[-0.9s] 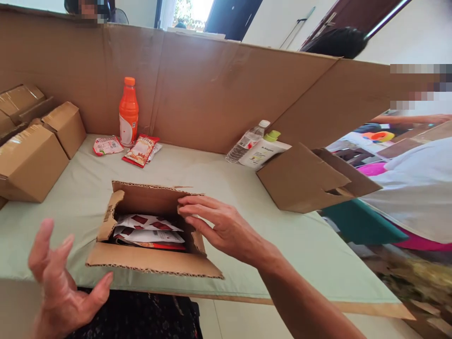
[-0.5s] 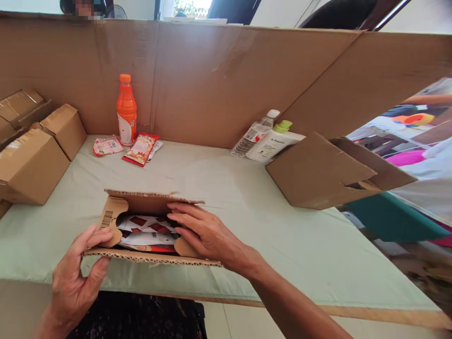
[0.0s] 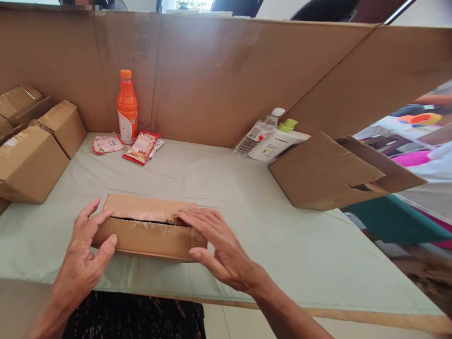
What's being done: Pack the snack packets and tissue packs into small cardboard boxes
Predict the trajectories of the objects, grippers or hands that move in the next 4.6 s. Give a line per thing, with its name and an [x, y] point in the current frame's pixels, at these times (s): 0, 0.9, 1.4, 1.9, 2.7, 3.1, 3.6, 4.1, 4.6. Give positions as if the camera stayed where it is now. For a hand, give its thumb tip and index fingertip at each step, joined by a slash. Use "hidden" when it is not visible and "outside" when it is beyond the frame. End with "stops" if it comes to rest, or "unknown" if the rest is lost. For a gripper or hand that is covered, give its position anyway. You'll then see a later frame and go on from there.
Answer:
small cardboard box of packets: [150, 227] [155, 245] [156, 232] [153, 226] [149, 229] [84, 202] [71, 192] [68, 189] [89, 137]
pink and white snack packet: [107, 144] [107, 144] [107, 144] [107, 144] [107, 144] [107, 144] [108, 147] [122, 166] [148, 192]
left hand: [111, 233]/[113, 212] [102, 261]/[112, 258] [111, 242]/[110, 226] [113, 236]/[125, 216] [113, 265]/[117, 231] [75, 235]/[70, 218] [68, 224]/[58, 201] [66, 221]/[56, 200] [90, 147]/[82, 138]
right hand: [194, 247]/[183, 212] [200, 278]/[185, 248] [192, 258]/[188, 241] [192, 246]/[180, 222] [189, 235]/[180, 216] [118, 170]/[114, 162] [98, 156]/[96, 149] [118, 172]/[118, 178] [155, 205]/[142, 205]

